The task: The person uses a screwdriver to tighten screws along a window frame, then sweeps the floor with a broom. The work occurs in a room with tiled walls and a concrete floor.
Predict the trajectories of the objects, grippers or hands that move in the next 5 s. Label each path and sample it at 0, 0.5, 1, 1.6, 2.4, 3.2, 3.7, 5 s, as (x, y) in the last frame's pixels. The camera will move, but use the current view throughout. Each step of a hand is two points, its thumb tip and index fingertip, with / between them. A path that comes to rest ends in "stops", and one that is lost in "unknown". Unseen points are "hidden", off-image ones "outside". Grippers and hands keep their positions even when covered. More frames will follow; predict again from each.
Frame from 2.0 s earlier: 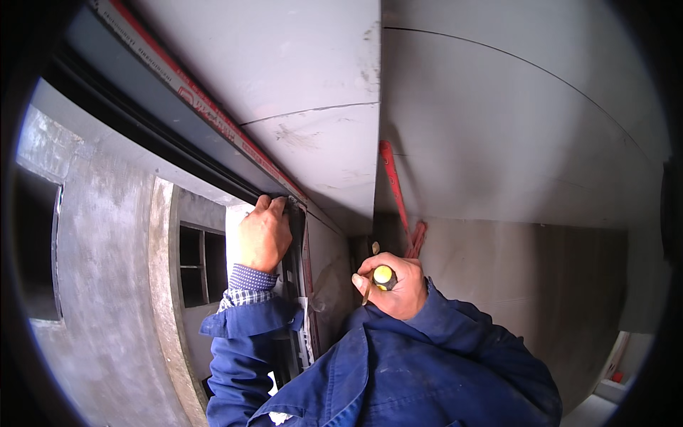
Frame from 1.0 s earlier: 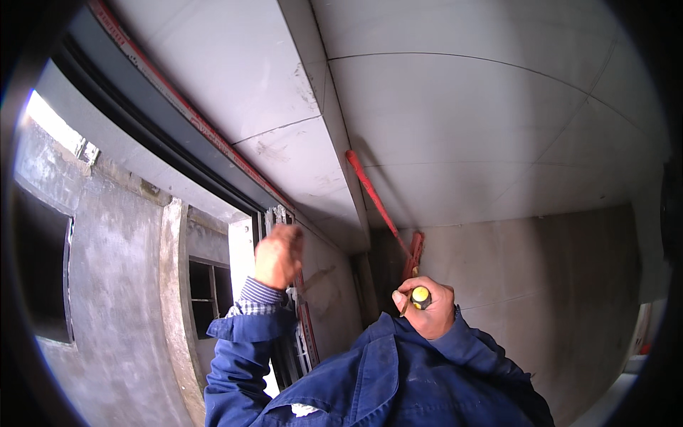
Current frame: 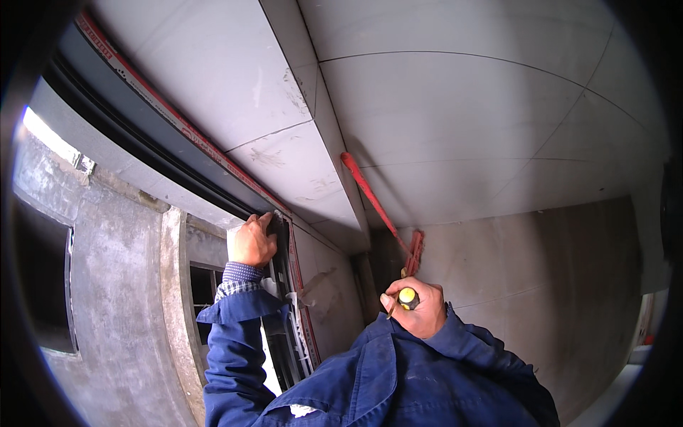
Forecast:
black and yellow screwdriver: (408, 299) (411, 300) (410, 299) (409, 298) (391, 295) (377, 285) (337, 285) (359, 278)
thin yellowish toothbrush: (395, 301) (398, 302) (397, 301) (397, 300) (378, 294) (364, 285) (324, 242) hidden
left hand: (271, 235)/(269, 214) (269, 234)/(269, 220) (270, 229)/(269, 217) (264, 226)/(262, 216) (273, 235)/(271, 218) (306, 254)/(299, 245) (310, 284)/(309, 277) (278, 258)/(275, 261)

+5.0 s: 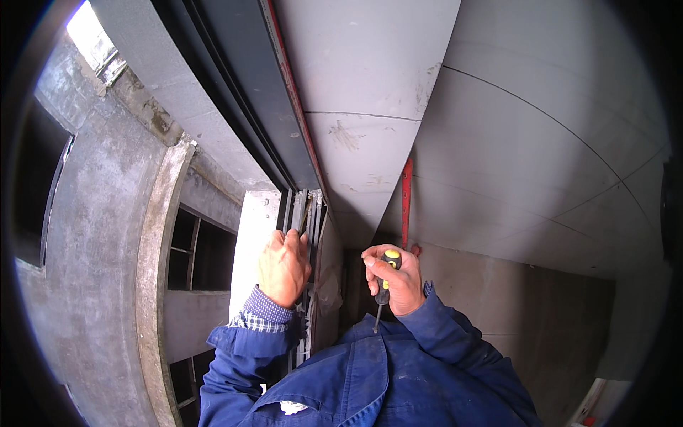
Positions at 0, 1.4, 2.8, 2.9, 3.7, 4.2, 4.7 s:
black and yellow screwdriver: (385, 288) (407, 303) (310, 274) (309, 272) (308, 238) (309, 239) (345, 269)
left hand: (300, 240)/(295, 242) (295, 227)/(295, 233) (277, 246)/(281, 245) stops
right hand: (367, 259)/(364, 259) (406, 286)/(411, 296) (312, 287)/(306, 299) (310, 285)/(304, 297) (303, 250)/(299, 262) (304, 255)/(301, 265) (341, 281)/(329, 285)

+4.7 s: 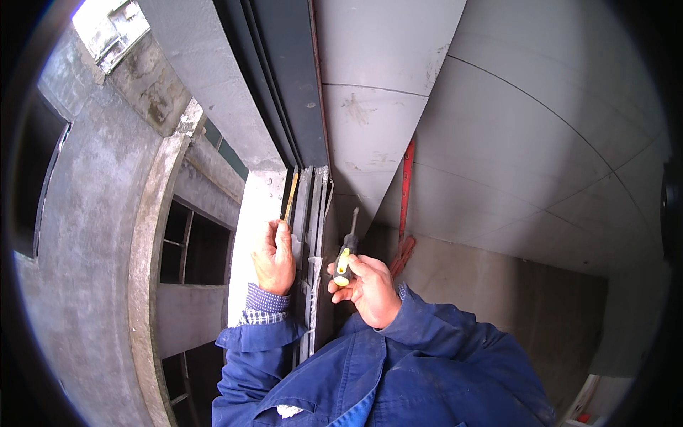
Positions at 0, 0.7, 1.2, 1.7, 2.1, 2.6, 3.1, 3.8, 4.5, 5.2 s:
black and yellow screwdriver: (349, 244) (321, 247) (319, 225) (315, 222) (325, 221) (320, 220) (324, 220) (323, 222) (330, 218) (323, 214)
right hand: (346, 255)/(332, 261) (323, 259)/(312, 271) (318, 241)/(309, 254) (312, 233)/(308, 248) (317, 232)/(320, 246) (314, 229)/(314, 244) (315, 225)/(321, 240) (317, 230)/(323, 248) (322, 225)/(336, 234) (321, 206)/(321, 229)

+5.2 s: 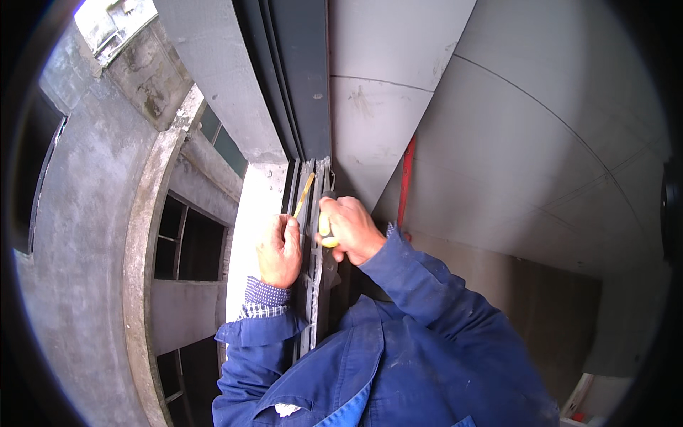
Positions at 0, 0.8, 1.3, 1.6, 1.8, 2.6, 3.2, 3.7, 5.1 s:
black and yellow screwdriver: (328, 206) (331, 203) (328, 212) (329, 203) (328, 209) (334, 211) (345, 224) (348, 234) (345, 221)
thin yellowish toothbrush: (301, 201) (306, 198) (304, 197) (305, 197) (304, 197) (305, 198) (330, 252) (331, 255) (312, 204)
left hand: (293, 220)/(293, 221) (294, 218)/(294, 220) (293, 218)/(294, 219) (295, 218)/(295, 219) (294, 219)/(294, 219) (295, 217)/(294, 218) (324, 256)/(320, 255) (320, 239)/(317, 241) (302, 232)/(310, 215)
right hand: (325, 197)/(325, 220) (325, 197)/(319, 221) (325, 207)/(321, 229) (325, 195)/(320, 220) (326, 202)/(320, 225) (330, 209)/(327, 229) (344, 239)/(351, 230) (328, 259)/(332, 256) (325, 228)/(327, 233)

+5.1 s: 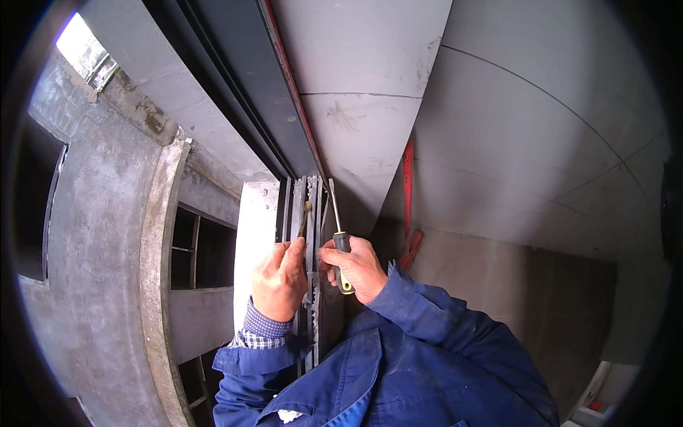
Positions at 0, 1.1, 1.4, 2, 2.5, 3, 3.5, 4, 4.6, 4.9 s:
thin yellowish toothbrush: (303, 227) (298, 226) (297, 227) (300, 228) (304, 225) (307, 219) (308, 217) (309, 203) (306, 199) (339, 226)
left hand: (297, 256)/(302, 240) (287, 243)/(289, 234) (287, 242)/(289, 234) (294, 257)/(296, 240) (310, 258)/(301, 239) (316, 254)/(306, 228) (324, 261)/(304, 226) (323, 244)/(305, 211) (311, 240)/(303, 206) (326, 270)/(326, 230)
right hand: (320, 250)/(323, 254) (320, 250)/(324, 252) (319, 251)/(323, 252) (319, 249)/(321, 255) (322, 252)/(323, 258) (324, 253)/(323, 257) (324, 251)/(324, 254) (331, 250)/(329, 253) (330, 253)/(331, 254) (335, 248)/(336, 250)

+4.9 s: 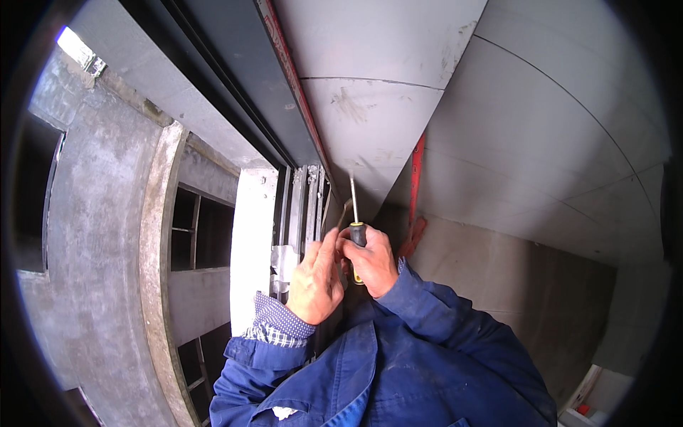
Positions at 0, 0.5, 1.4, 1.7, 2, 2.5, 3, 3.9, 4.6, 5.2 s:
black and yellow screwdriver: (357, 231) (352, 235) (356, 230) (330, 252) (314, 246) (310, 224) (310, 223) (311, 228) (310, 233) (312, 218)
thin yellowish toothbrush: (341, 219) (303, 213) (326, 216) (286, 223) (277, 221) (274, 219) (287, 198) (281, 200) (280, 199) (258, 200)
left hand: (326, 265)/(328, 223) (303, 248)/(296, 219) (321, 255)/(319, 223) (286, 254)/(285, 231) (276, 254)/(274, 231) (272, 249)/(272, 228) (279, 219)/(283, 204) (274, 221)/(277, 206) (276, 223)/(277, 205) (256, 223)/(258, 205)
right hand: (337, 241)/(337, 243) (333, 249)/(336, 248) (344, 245)/(344, 236) (326, 258)/(317, 258) (308, 246)/(300, 257) (302, 220)/(299, 229) (302, 221)/(296, 229) (301, 227)/(299, 236) (298, 237)/(302, 242) (301, 218)/(301, 229)

